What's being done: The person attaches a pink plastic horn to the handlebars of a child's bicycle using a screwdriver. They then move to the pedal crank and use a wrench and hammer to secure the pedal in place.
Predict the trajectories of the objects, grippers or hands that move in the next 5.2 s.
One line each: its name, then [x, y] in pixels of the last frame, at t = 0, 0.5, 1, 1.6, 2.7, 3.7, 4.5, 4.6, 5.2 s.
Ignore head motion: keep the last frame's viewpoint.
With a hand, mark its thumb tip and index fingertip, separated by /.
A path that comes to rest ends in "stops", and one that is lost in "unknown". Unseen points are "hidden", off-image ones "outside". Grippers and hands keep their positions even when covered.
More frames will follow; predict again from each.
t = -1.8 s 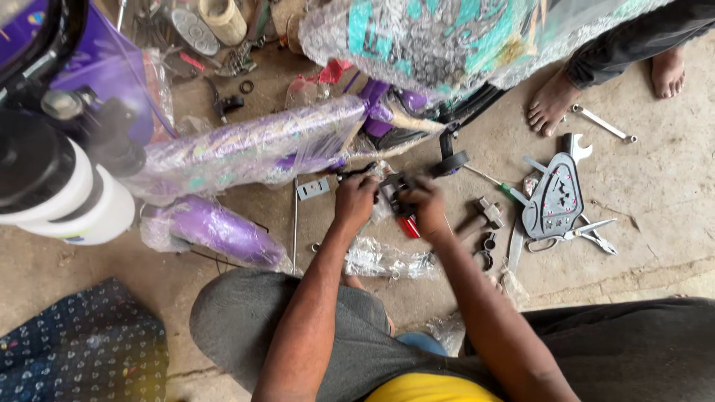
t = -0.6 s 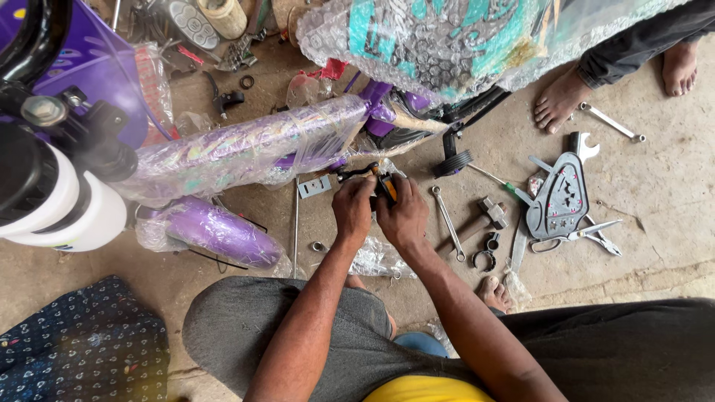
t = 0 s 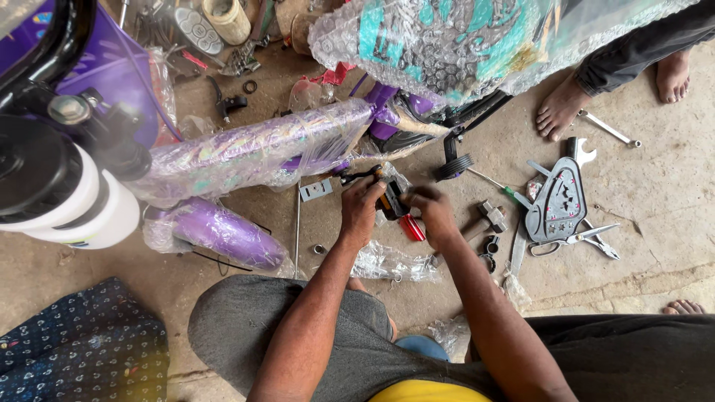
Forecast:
black bicycle pedal: [391, 199] [392, 200] [385, 195] [391, 199] [393, 196] [395, 193] [396, 187] [397, 186] [389, 189]
long flat pedal wrench: [520, 246] [520, 246] [520, 246] [520, 246] [520, 246] [512, 220] [515, 226] [516, 225] [514, 192]
left hand: [380, 183]/[386, 181] [383, 183]/[383, 188] [365, 183]/[375, 183] [382, 178]/[373, 192] [399, 181]/[371, 194] [393, 190]/[395, 190] [382, 187]/[371, 180] [383, 181]/[369, 177] [395, 184]/[384, 181]
right hand: [408, 190]/[407, 183] [384, 212]/[397, 193] [397, 197]/[405, 191] [416, 184]/[405, 181] [405, 184]/[395, 186] [505, 229]/[508, 231] [502, 229]/[519, 235] [499, 236]/[522, 235] [504, 182]/[511, 186]

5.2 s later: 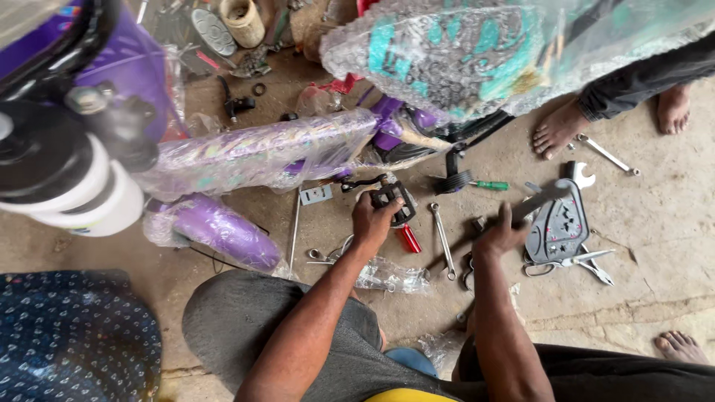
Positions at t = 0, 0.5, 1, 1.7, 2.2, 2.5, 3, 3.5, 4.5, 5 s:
black bicycle pedal: [393, 203] [396, 203] [397, 201] [325, 210] [344, 215] [360, 217] [360, 206] stops
long flat pedal wrench: [516, 212] [449, 166] [443, 156] [369, 195] [405, 190] [404, 176] [413, 180] [403, 181] [291, 219] [366, 168]
left hand: [400, 199]/[389, 195] [404, 201]/[391, 197] [404, 198]/[395, 194] [335, 210]/[318, 212] [359, 212]/[355, 204] [370, 212]/[364, 202] [370, 206]/[368, 199] [369, 204]/[366, 199] [368, 203]/[366, 198] [371, 206]/[366, 192]
right hand: [507, 201]/[514, 205] [489, 132]/[478, 141] [478, 118]/[466, 135] [377, 181]/[374, 183] [424, 146]/[416, 149] [435, 135]/[427, 139] [452, 152]/[433, 160] [444, 144]/[428, 156] [270, 246]/[265, 240] [408, 149]/[401, 131]

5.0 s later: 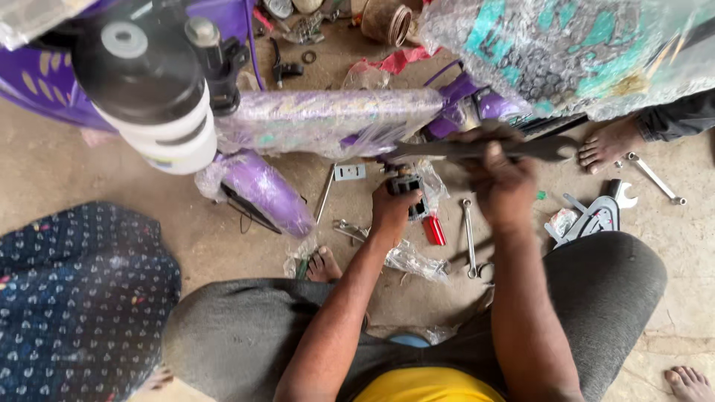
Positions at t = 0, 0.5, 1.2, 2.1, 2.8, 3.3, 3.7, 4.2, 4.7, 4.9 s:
long flat pedal wrench: [480, 150] [495, 161] [457, 170] [455, 157] [464, 151] [446, 166] [463, 151] [452, 163] [442, 168] [464, 153]
right hand: [494, 141]/[488, 122] [491, 158]/[486, 152] [512, 159]/[488, 162] [453, 145]/[444, 149] [497, 147]/[477, 143] [491, 158]/[470, 157] [507, 125]/[492, 129] [501, 156]/[478, 157] [491, 158]/[471, 161] [516, 145]/[492, 146]

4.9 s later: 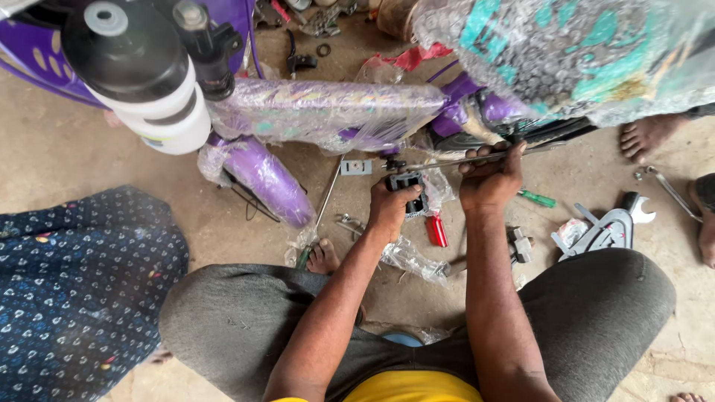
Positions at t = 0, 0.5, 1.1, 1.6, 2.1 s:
long flat pedal wrench: [469, 159] [445, 157] [299, 230] [485, 156] [479, 155]
left hand: [418, 189]/[415, 179] [416, 189]/[412, 183] [418, 190]/[415, 184] [412, 187]/[412, 182] [381, 183]/[389, 182]
right hand: [523, 153]/[498, 153] [458, 149]/[452, 146] [300, 236]/[297, 221] [519, 157]/[513, 115] [492, 155]/[507, 116]

